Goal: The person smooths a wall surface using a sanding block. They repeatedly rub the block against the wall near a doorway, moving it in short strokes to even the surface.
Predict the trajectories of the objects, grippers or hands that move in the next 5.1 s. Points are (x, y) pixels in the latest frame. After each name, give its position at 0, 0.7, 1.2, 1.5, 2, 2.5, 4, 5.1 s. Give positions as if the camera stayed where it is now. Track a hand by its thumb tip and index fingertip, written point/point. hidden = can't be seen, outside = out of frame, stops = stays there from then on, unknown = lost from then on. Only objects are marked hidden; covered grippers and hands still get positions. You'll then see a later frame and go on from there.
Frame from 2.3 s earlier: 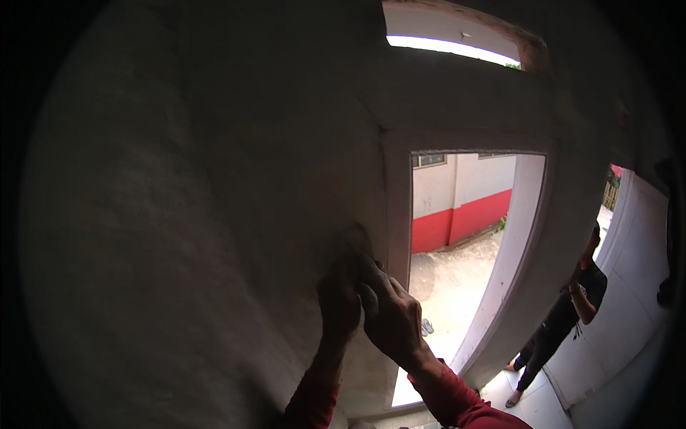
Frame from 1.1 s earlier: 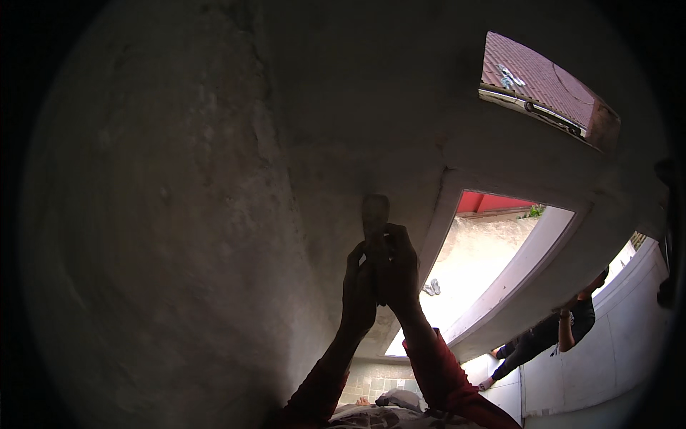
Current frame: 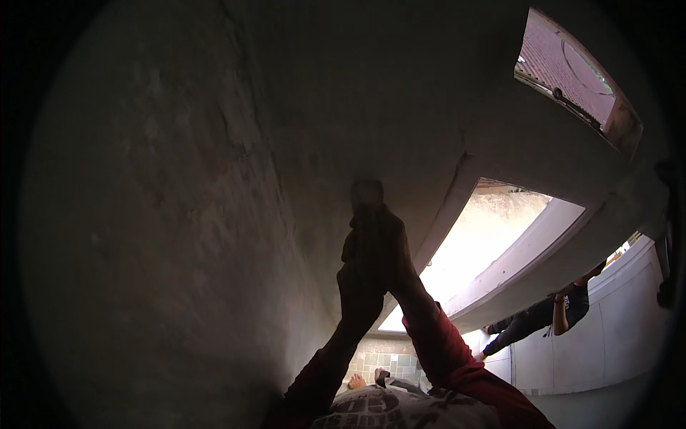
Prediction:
sanding block: (368, 211) (367, 215) (368, 231) (365, 236) (365, 243) (367, 255) (367, 270) (367, 260)
left hand: (384, 279)/(379, 272) (384, 280)/(378, 264) (381, 283)/(374, 267) (379, 289)/(373, 277) (379, 297)/(374, 288) (379, 303)/(376, 299) stops
right hand: (359, 214)/(355, 224) (360, 219)/(357, 226) (356, 225)/(353, 233) (357, 231)/(353, 242) (356, 241)/(355, 253) (362, 254)/(359, 262) (359, 270)/(359, 273) (357, 261)/(357, 262)

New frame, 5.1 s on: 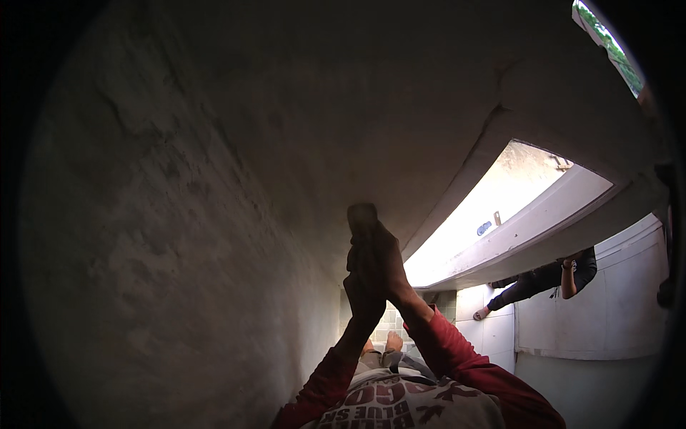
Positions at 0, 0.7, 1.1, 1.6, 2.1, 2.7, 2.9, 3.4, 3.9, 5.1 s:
sanding block: (363, 227) (363, 225) (361, 228) (355, 212) (365, 227) (352, 231) (352, 236) (351, 237) (348, 229) (358, 242)
left hand: (381, 274)/(375, 271) (379, 268)/(370, 261) (376, 268)/(363, 253) (376, 269)/(368, 260) (380, 268)/(371, 263) (372, 278)/(363, 272) (370, 278)/(361, 271) (372, 276)/(362, 267) (372, 277)/(361, 268) (378, 282)/(369, 275)
right hand: (351, 233)/(351, 233) (355, 226)/(351, 232) (350, 232)/(349, 234) (350, 222)/(343, 222) (354, 232)/(352, 235) (346, 235)/(342, 248) (347, 236)/(343, 248) (343, 240)/(341, 247) (344, 239)/(340, 241) (351, 248)/(351, 254)

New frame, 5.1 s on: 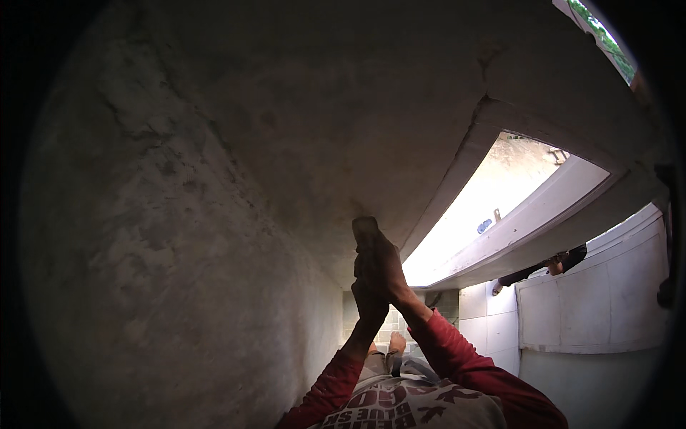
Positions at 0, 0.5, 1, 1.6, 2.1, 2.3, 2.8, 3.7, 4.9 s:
sanding block: (366, 237) (365, 235) (364, 235) (366, 239) (366, 237) (365, 236) (362, 231) (382, 242) (384, 240)
left hand: (386, 277)/(376, 269) (381, 269)/(371, 260) (381, 272)/(371, 263) (379, 274)/(364, 257) (380, 276)/(375, 274) (379, 276)/(377, 278) (371, 271)/(370, 277) (375, 263)/(380, 261) (388, 265)/(387, 255)
right hand: (360, 242)/(360, 248) (359, 235)/(358, 247) (361, 235)/(356, 245) (359, 246)/(358, 240) (362, 242)/(360, 246) (363, 240)/(361, 246) (359, 237)/(357, 241) (380, 246)/(383, 235) (389, 250)/(385, 237)

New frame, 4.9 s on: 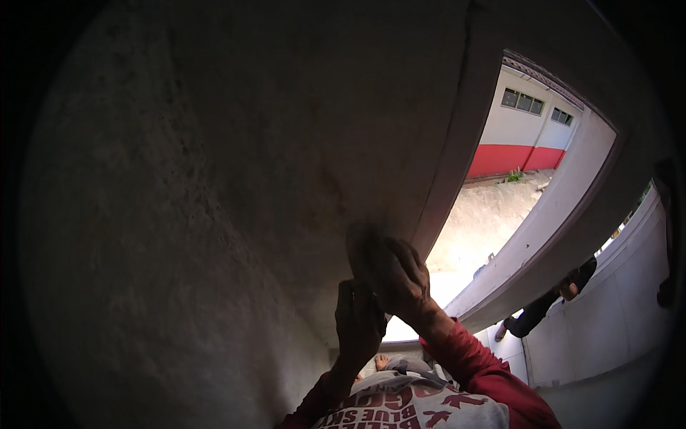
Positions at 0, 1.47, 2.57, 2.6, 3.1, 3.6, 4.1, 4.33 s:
sanding block: (363, 261) (356, 257) (354, 270) (353, 268) (349, 253) (350, 258) (346, 260) (338, 249)
left hand: (372, 299)/(369, 285) (368, 306)/(363, 292) (367, 313)/(359, 302) (366, 314)/(359, 303) (362, 299)/(354, 285) (362, 307)/(355, 289) (359, 303)/(348, 282) (359, 304)/(350, 288)
right hand: (369, 272)/(362, 247) (365, 276)/(355, 252) (363, 281)/(358, 257) (363, 281)/(358, 258) (363, 270)/(356, 249) (360, 276)/(355, 250) (358, 268)/(351, 249) (352, 268)/(346, 244)

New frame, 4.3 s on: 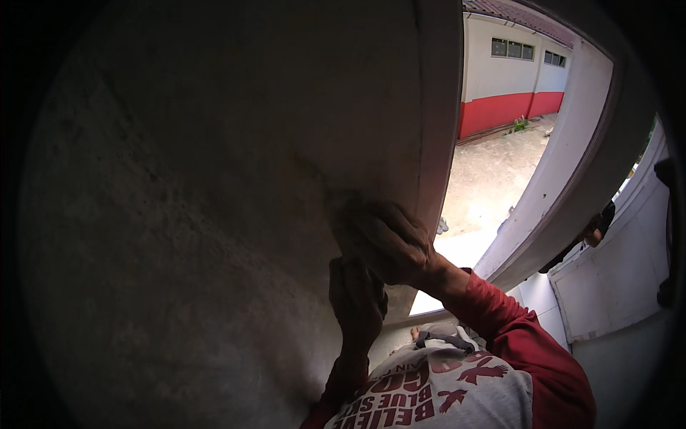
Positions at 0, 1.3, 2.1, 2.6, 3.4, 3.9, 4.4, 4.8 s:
sanding block: (347, 233) (342, 233) (350, 253) (339, 241) (339, 252) (322, 238) (338, 257) (341, 256)
left hand: (380, 284)/(368, 269) (372, 283)/(364, 270) (371, 282)/(364, 279) (370, 285)/(360, 280) (345, 276)/(357, 289) (328, 273)/(345, 285) (340, 276)/(356, 287) (349, 277)/(357, 279)
right hand: (364, 250)/(351, 227) (360, 252)/(344, 230) (353, 250)/(338, 234) (353, 254)/(339, 233) (344, 262)/(330, 241) (339, 258)/(323, 240) (340, 258)/(327, 244) (342, 258)/(329, 244)

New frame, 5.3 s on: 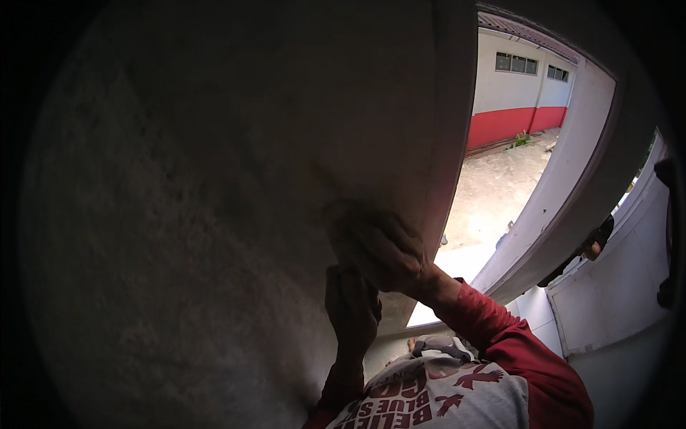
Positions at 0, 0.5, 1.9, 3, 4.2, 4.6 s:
sanding block: (344, 240) (361, 255) (355, 238) (336, 221) (340, 252) (329, 243)
left hand: (370, 284)/(363, 284) (372, 286)/(363, 281) (371, 275)/(369, 268) (367, 273)/(357, 268) (352, 277)/(359, 286) (336, 273)/(354, 285)
right hand: (362, 258)/(350, 240) (367, 258)/(353, 238) (364, 242)/(352, 219) (351, 236)/(335, 212) (342, 253)/(327, 235) (338, 251)/(323, 233)

